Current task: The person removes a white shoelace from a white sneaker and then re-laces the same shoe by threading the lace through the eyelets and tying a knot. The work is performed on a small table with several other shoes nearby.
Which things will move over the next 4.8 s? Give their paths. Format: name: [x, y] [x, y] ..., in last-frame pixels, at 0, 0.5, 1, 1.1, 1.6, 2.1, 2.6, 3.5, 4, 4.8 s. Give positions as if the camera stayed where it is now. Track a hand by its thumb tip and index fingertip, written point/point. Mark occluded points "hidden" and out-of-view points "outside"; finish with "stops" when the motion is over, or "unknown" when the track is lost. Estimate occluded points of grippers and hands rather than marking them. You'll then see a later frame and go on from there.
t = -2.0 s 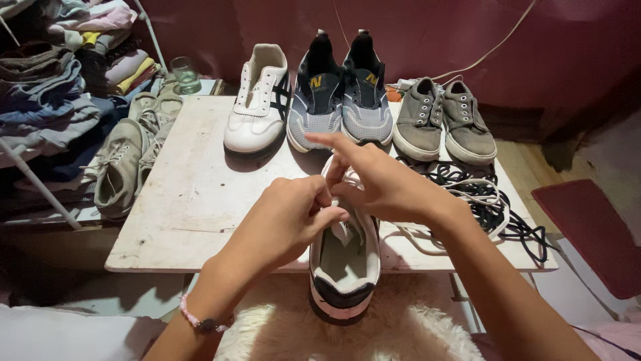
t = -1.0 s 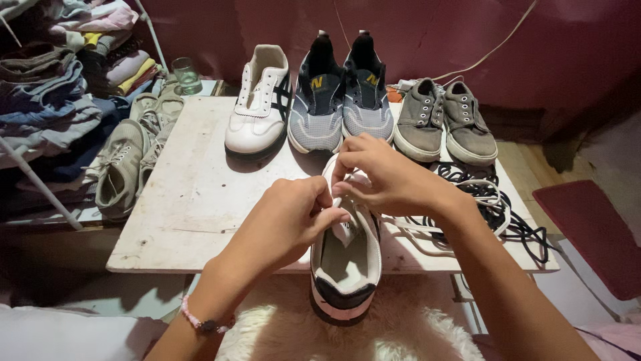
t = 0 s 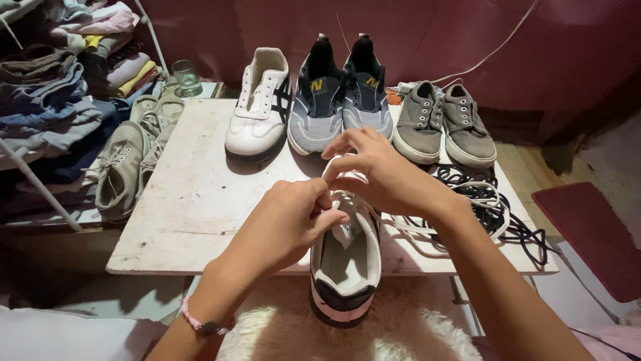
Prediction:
white shoelace: [347, 189] [347, 190] [347, 185] [352, 188] [355, 194] [351, 193] [352, 193] [361, 193] [361, 190] [359, 187]
right hand: [333, 191]/[333, 187] [334, 187]/[329, 179] [336, 157]/[329, 153] [347, 142]/[344, 140] [369, 201]/[371, 202] [362, 199]/[365, 198] [362, 185]/[363, 193] [380, 191]/[385, 197] [384, 186]/[382, 189] [370, 187]/[372, 193]

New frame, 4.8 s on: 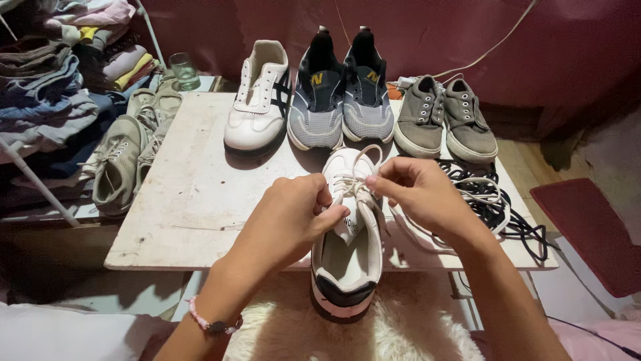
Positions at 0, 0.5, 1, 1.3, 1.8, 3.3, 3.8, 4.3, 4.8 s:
left hand: [345, 209]/[324, 209] [344, 209]/[323, 211] [346, 210]/[323, 211] [346, 208]/[325, 210] [349, 209]/[326, 209] [336, 190]/[329, 192] [333, 173]/[326, 170] [334, 185]/[321, 193] [325, 177]/[316, 177]
right hand: [370, 182]/[371, 188] [392, 154]/[391, 161] [376, 179]/[376, 189] [394, 160]/[391, 170] [374, 198]/[370, 206] [352, 201]/[365, 207] [336, 216]/[350, 214] stops

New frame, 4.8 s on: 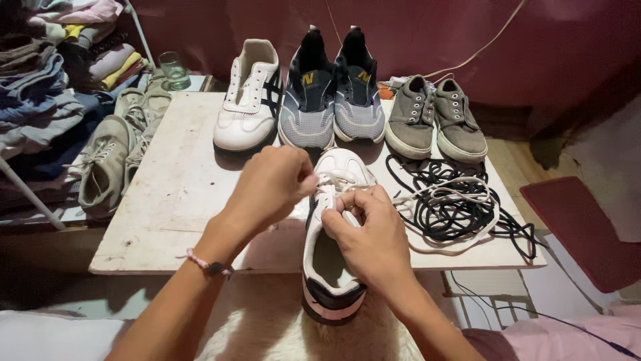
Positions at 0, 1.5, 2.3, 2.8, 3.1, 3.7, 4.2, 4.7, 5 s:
white shoelace: [335, 183] [321, 179] [323, 183] [316, 181] [326, 183] [318, 181] [329, 183] [332, 181] [324, 182]
left hand: [314, 177]/[305, 178] [303, 188]/[307, 173] [313, 194]/[311, 182] [292, 181]/[288, 175] [315, 197]/[313, 183] [294, 185]/[288, 180] [315, 191]/[308, 187] [320, 196]/[317, 189] [304, 190]/[298, 184]

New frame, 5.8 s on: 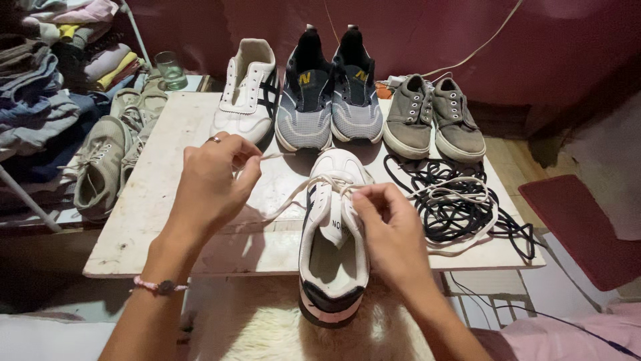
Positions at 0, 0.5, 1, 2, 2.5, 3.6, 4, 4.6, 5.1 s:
white shoelace: [316, 183] [341, 190] [346, 188] [342, 185] [347, 188] [346, 186] [356, 191] [346, 190] [357, 193]
left hand: [257, 161]/[255, 158] [344, 222]/[340, 212] [339, 227]/[336, 216] [341, 222]/[330, 222] stops
right hand: [354, 200]/[353, 204] [352, 202]/[354, 204] [359, 186]/[362, 189] [351, 178]/[360, 175] [357, 189]/[353, 194] [361, 204]/[361, 198] [400, 180]/[395, 178] [356, 201]/[357, 196] [388, 192]/[390, 190]

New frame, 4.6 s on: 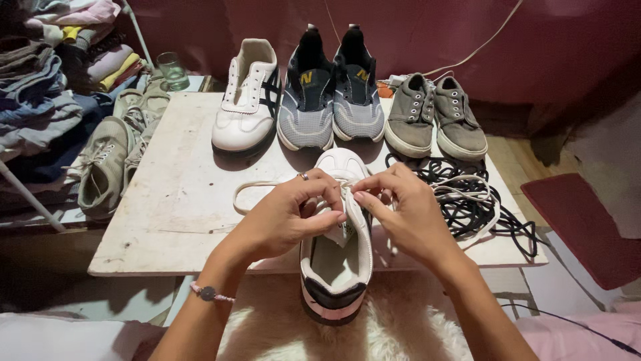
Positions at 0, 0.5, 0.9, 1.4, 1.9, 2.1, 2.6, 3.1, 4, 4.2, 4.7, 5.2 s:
white shoelace: [349, 187] [359, 190] [350, 189] [358, 189] [353, 188] [353, 187] [357, 190] [351, 187] [334, 183] [332, 184] [337, 186] [338, 182]
left hand: [343, 218]/[335, 219] [342, 219]/[335, 219] [343, 219]/[335, 219] [342, 220]/[334, 220] [344, 217]/[338, 217] [344, 218]/[338, 218] [343, 219]/[336, 218] [343, 219]/[335, 219] [311, 182]/[313, 179] [321, 181]/[320, 176] [330, 181]/[327, 176] [327, 165]/[321, 162]
right hand: [358, 197]/[359, 192] [390, 188]/[392, 187] [361, 201]/[364, 197] [376, 196]/[378, 189] [368, 199]/[372, 194] [365, 202]/[369, 199] [373, 203]/[374, 190] [367, 196]/[372, 194] [353, 188]/[353, 183] [339, 189]/[348, 188] [316, 212]/[338, 212] [320, 215]/[337, 217]

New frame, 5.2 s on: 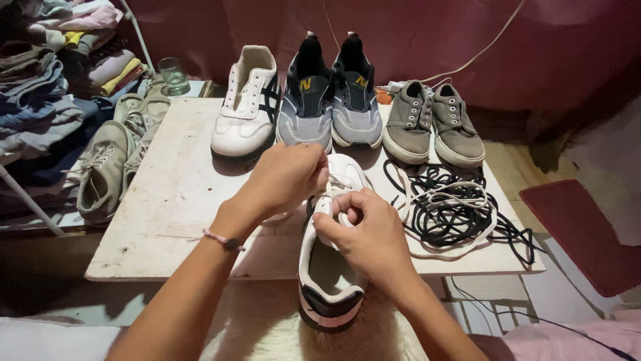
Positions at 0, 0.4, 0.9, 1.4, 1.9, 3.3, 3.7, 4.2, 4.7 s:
white shoelace: [335, 187] [326, 186] [335, 187] [327, 183] [333, 188] [321, 185] [331, 189] [322, 188] [330, 189]
left hand: [324, 170]/[319, 167] [319, 170]/[307, 172] [331, 185]/[323, 186] [318, 163]/[310, 161] [318, 194]/[325, 185] [294, 174]/[292, 168] [320, 191]/[319, 185] [294, 181]/[294, 174] [316, 189]/[313, 180]

